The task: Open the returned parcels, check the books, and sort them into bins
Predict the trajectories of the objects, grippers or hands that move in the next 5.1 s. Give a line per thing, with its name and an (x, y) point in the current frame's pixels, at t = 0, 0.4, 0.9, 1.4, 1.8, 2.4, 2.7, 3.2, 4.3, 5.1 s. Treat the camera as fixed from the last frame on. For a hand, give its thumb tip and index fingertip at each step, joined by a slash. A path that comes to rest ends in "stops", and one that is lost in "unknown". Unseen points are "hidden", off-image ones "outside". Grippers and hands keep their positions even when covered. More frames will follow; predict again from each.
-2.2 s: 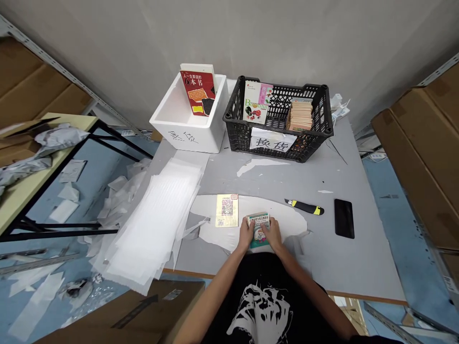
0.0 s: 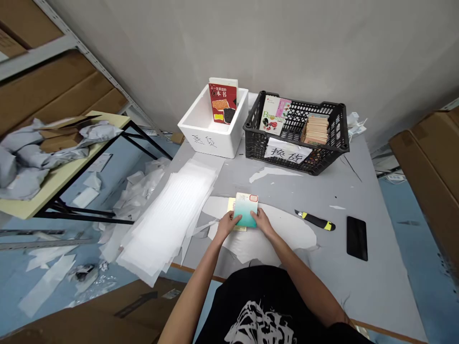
small teal book: (245, 210) (239, 215) (239, 215) (237, 208) (242, 216) (237, 216) (235, 215) (197, 88) (227, 90) (229, 101)
small pink book with yellow back: (232, 208) (232, 208) (233, 208) (236, 208) (230, 213) (229, 208) (230, 206) (191, 88) (232, 75) (229, 86)
left hand: (241, 215)/(237, 219) (235, 222)/(225, 216) (235, 216)/(226, 215) (233, 214)/(231, 212) (226, 220)/(223, 210) (229, 212)/(225, 211) (230, 212)/(228, 205) (193, 87)/(191, 87) (213, 138)/(222, 137) (226, 123)/(230, 120)
right hand: (251, 212)/(252, 210) (243, 220)/(245, 215) (240, 220)/(248, 212) (236, 211)/(235, 213) (244, 215)/(245, 220) (241, 216)/(242, 220) (234, 211)/(237, 214) (205, 84)/(219, 75) (232, 84)/(241, 84) (233, 94)/(239, 94)

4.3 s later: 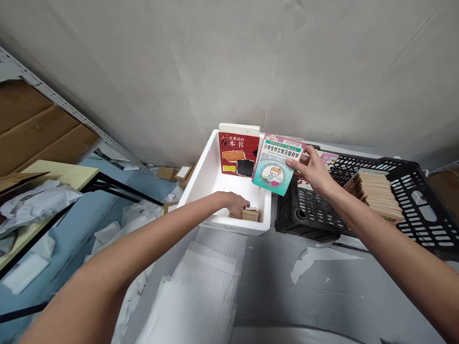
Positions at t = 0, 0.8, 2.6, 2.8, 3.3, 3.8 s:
small teal book: (277, 166) (268, 171) (247, 210) (247, 209) (247, 208) (233, 205)
small pink book with yellow back: (282, 141) (267, 149) (235, 207) (234, 210) hidden hidden
stack of small books: (249, 214) (247, 205) (246, 186) (245, 188) (243, 192) (232, 201)
left hand: (241, 222)/(249, 211) (249, 183)/(250, 174) (247, 193)/(248, 186) (240, 204)/(243, 187) (245, 208)/(243, 183) (228, 217)/(236, 196)
right hand: (286, 158)/(294, 152) (275, 162)/(281, 158) (247, 195)/(249, 184) (247, 202)/(244, 186) (248, 206)/(241, 184) (236, 220)/(234, 196)

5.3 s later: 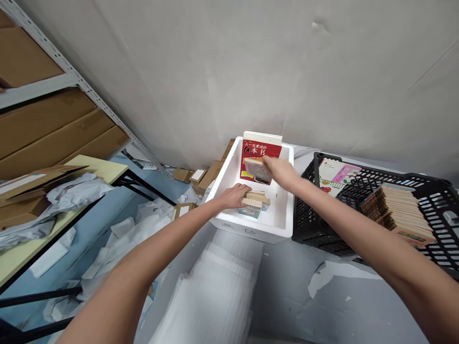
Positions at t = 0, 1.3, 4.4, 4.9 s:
stack of small books: (255, 199) (241, 202) (233, 207) (236, 207)
left hand: (246, 206)/(252, 192) (244, 207)/(250, 184) (244, 197)/(240, 192) unknown
right hand: (266, 167)/(263, 165) (249, 185)/(246, 189) (215, 201)/(237, 191) (226, 193)/(231, 199)

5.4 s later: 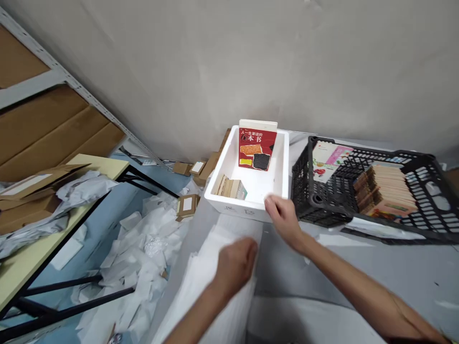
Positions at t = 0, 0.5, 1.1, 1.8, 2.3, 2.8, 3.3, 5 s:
cardboard parcel with white label: hidden hidden hidden hidden hidden hidden outside (251, 293)
left hand: (252, 244)/(254, 250) outside outside outside unknown
right hand: (262, 198)/(267, 214) outside outside outside unknown

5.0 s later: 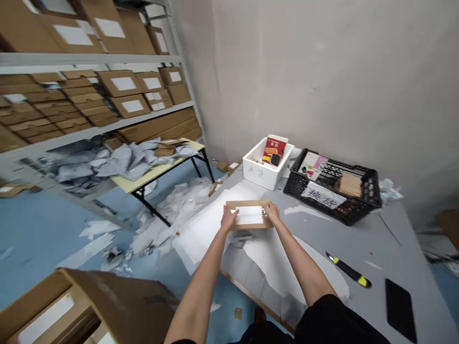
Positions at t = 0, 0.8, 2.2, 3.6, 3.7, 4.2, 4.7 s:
cardboard parcel with white label: outside outside outside (262, 244) (263, 245) (258, 244) (258, 244)
left hand: (241, 211)/(236, 201) outside unknown
right hand: (266, 207)/(266, 204) (117, 305)/(128, 288) outside (273, 243)/(280, 233) (272, 242)/(278, 232) outside/(129, 328) outside

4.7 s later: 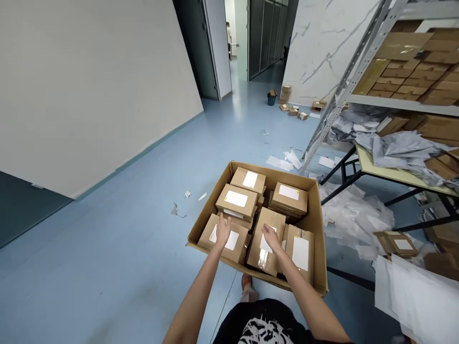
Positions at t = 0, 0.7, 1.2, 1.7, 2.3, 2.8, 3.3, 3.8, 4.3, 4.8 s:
taped cardboard parcel with white label: (289, 198) (289, 198) (288, 193) (285, 191) (346, 208) outside hidden hidden hidden hidden
left hand: (230, 217)/(224, 212) (240, 199)/(242, 193) (276, 194)/(275, 190) (274, 177)/(272, 176) (303, 189)/(303, 175) outside unknown
right hand: (262, 228)/(259, 225) (269, 207)/(271, 207) (298, 200)/(301, 202) (305, 195)/(306, 196) (398, 250)/(421, 239) unknown

